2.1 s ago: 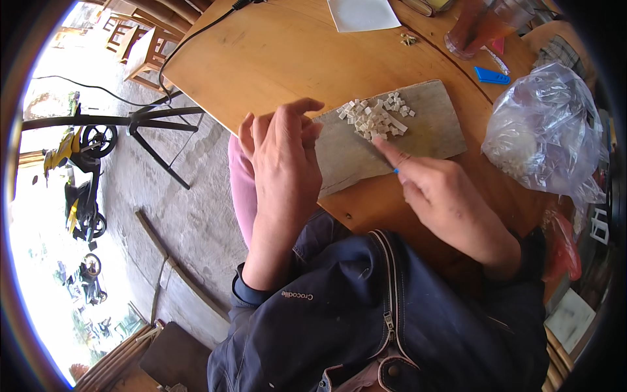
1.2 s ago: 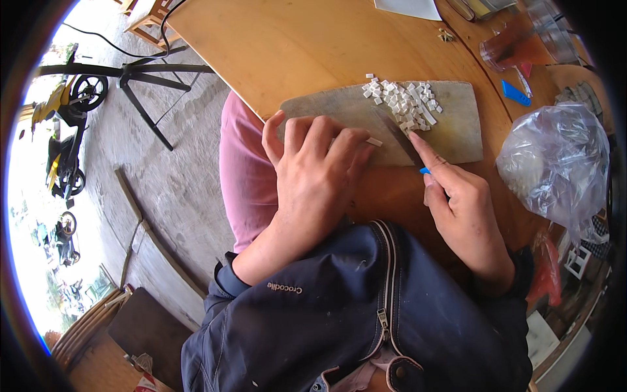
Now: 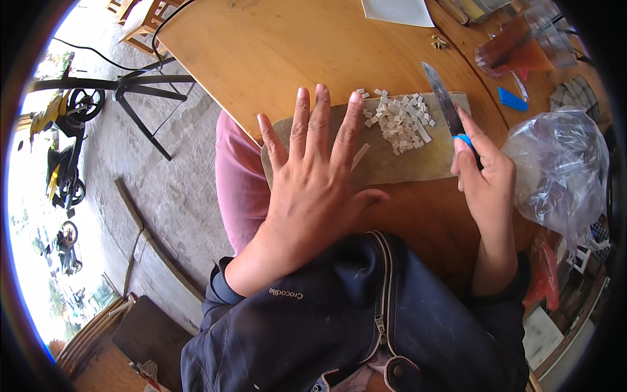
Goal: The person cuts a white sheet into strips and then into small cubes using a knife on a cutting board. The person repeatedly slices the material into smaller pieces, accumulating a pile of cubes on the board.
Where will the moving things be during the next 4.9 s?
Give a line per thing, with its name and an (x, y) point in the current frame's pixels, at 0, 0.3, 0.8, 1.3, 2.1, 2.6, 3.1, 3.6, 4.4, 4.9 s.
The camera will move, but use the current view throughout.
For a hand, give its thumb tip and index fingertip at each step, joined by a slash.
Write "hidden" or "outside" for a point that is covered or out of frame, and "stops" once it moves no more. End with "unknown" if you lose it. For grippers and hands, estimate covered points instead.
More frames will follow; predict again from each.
knife with blue handle: (458, 131) (457, 131) (404, 177) (394, 172) (400, 181) (406, 186) (400, 183) (401, 189) (410, 192) (410, 195)
thin white strip: (360, 156) (360, 156) (363, 149) (364, 149) (362, 151) (360, 153) (356, 159) (357, 160) (358, 162) (358, 169)
left hand: (379, 195)/(355, 98) (365, 194)/(358, 102) (354, 190)/(362, 152) (353, 192)/(361, 155) unknown
right hand: (457, 142)/(453, 103) (456, 141)/(451, 106) (420, 201)/(400, 154) (416, 208)/(395, 162) (417, 207)/(395, 164) (422, 210)/(399, 166) (420, 212)/(394, 170) (422, 213)/(392, 174) (424, 203)/(396, 167) (428, 210)/(393, 171)

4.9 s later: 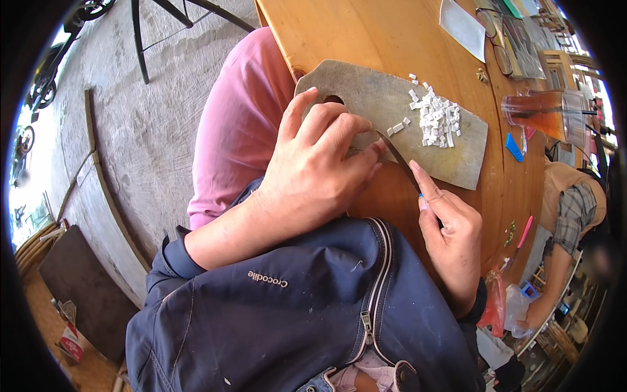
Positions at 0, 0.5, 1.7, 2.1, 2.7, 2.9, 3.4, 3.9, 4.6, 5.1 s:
knife with blue handle: (416, 188) (415, 184) (488, 174) (488, 174) (485, 171) (485, 170) (484, 168) (413, 170) (430, 175) (421, 176)
thin white strip: (450, 138) (450, 138) hidden hidden hidden hidden hidden (391, 77) (385, 129) (390, 126)
left hand: (361, 165)/(377, 149) (359, 165)/(375, 148) (435, 150)/(447, 132) (433, 140)/(437, 133) (436, 117)/(439, 102) (450, 112)/(449, 109) (444, 109)/(447, 102) (365, 65)/(357, 58) (371, 137)/(367, 126) (374, 159)/(393, 127)
right hand: (424, 209)/(414, 159) (423, 207)/(411, 159) (490, 185)/(498, 145) (487, 183)/(495, 146) (485, 182)/(493, 144) (482, 179)/(488, 147) (482, 179)/(488, 143) (419, 185)/(418, 136) (434, 191)/(435, 143) (423, 198)/(427, 146)

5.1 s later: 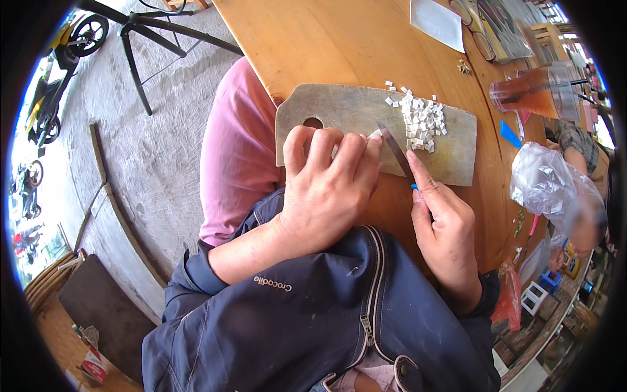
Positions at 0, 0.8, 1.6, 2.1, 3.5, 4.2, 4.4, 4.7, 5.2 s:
knife with blue handle: (411, 180) (412, 185) (413, 187) (402, 180) (399, 194) (397, 196) (396, 194) (397, 197) (389, 201)
thin white strip: (372, 136) (372, 136) (369, 140) (366, 141) (361, 146) (355, 149) (354, 149) (352, 151) (344, 155)
left hand: (364, 169)/(377, 136) (364, 174)/(371, 141) (359, 178)/(369, 145) (357, 179)/(366, 148) (352, 181)/(357, 154) (346, 186)/(354, 157) (345, 185)/(354, 158) (338, 188)/(350, 162) (329, 188)/(346, 159)
right hand: (417, 201)/(412, 150) (422, 204)/(409, 159) (420, 209)/(409, 158) (419, 208)/(400, 161) (413, 211)/(393, 165) (406, 215)/(390, 166) (407, 215)/(390, 167) (404, 210)/(390, 165) (399, 213)/(381, 171)

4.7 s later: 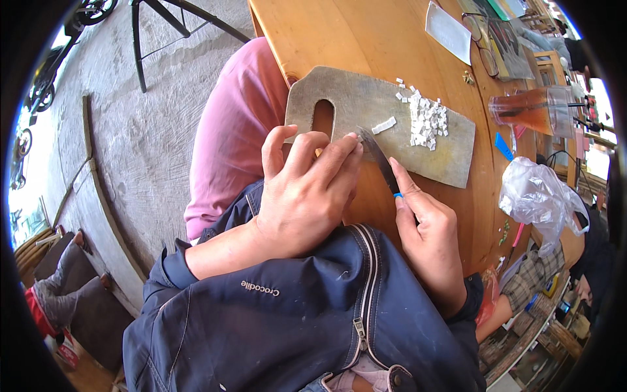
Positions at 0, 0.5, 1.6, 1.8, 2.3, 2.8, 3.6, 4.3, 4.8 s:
knife with blue handle: (396, 190) (388, 193) (385, 178) (403, 187) (412, 179) (458, 169) (461, 169) (464, 149) (461, 147)
pile of small white cubes: (426, 120) (426, 120) (426, 120) (426, 120) (426, 120) (426, 120) (420, 121) (430, 117) (432, 105)
left hand: (339, 175)/(355, 150) (331, 174)/(353, 146) (332, 173)/(353, 142) (332, 172)/(354, 147) (339, 157)/(357, 144) (409, 143)/(420, 117) (385, 153)/(391, 100) (412, 147)/(448, 69) (431, 105)/(454, 38)
right hand: (401, 205)/(393, 158) (396, 207)/(384, 162) (398, 204)/(384, 156) (405, 206)/(399, 157) (416, 197)/(418, 149) (460, 183)/(465, 142) (462, 180)/(467, 140) (460, 153)/(461, 125) (457, 152)/(457, 126)

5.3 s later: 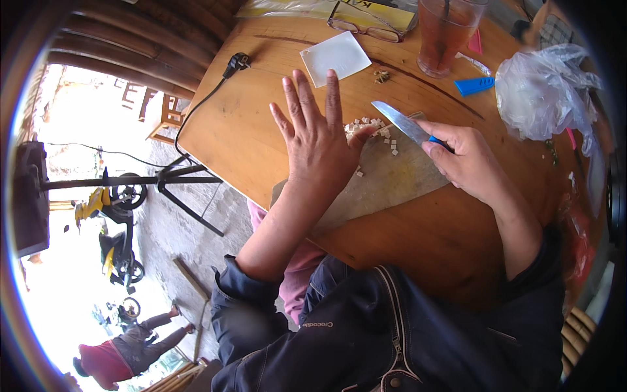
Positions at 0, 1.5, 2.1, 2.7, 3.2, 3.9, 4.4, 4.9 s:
white square sheet: (335, 59) (335, 59) (335, 59) (335, 59) (335, 59) (335, 59) (339, 61) (274, 65)
pile of small white cubes: (364, 132) (346, 137) (345, 134) (350, 129) (347, 134) stops
left hand: (371, 129)/(329, 72) (341, 176)/(307, 90) (359, 167)/(328, 78) (352, 140)/(318, 70) (424, 292)/(430, 292) (338, 87)/(338, 81) (319, 61)/(303, 50) (256, 71)/(260, 65)

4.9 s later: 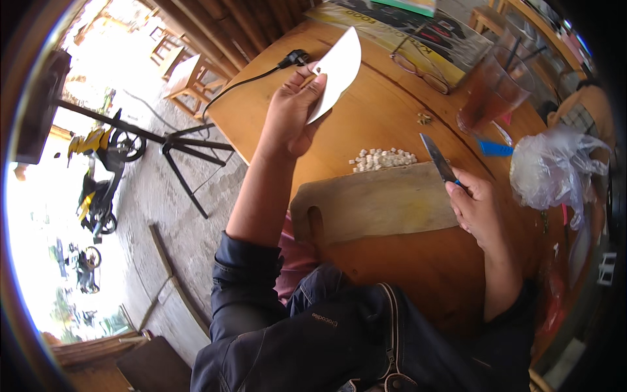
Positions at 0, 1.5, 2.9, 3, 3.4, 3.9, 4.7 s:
knife with blue handle: (453, 179) (470, 178) (452, 181) (452, 179) (450, 182) stops
white square sheet: (335, 74) (226, 281) (345, 246) (376, 221) (389, 201) (385, 206) (386, 198)
left hand: (320, 73)/(324, 70) (199, 245)/(207, 235) (325, 229)/(323, 217) (374, 210)/(371, 202) (379, 196)/(375, 191) (368, 209)/(345, 165) (365, 195)/(349, 154)
right hand: (447, 185)/(439, 168) (455, 189)/(448, 177) (438, 191)/(430, 182) (438, 190)/(430, 181) (437, 193)/(427, 184) (439, 188)/(429, 176) (436, 192)/(433, 175)

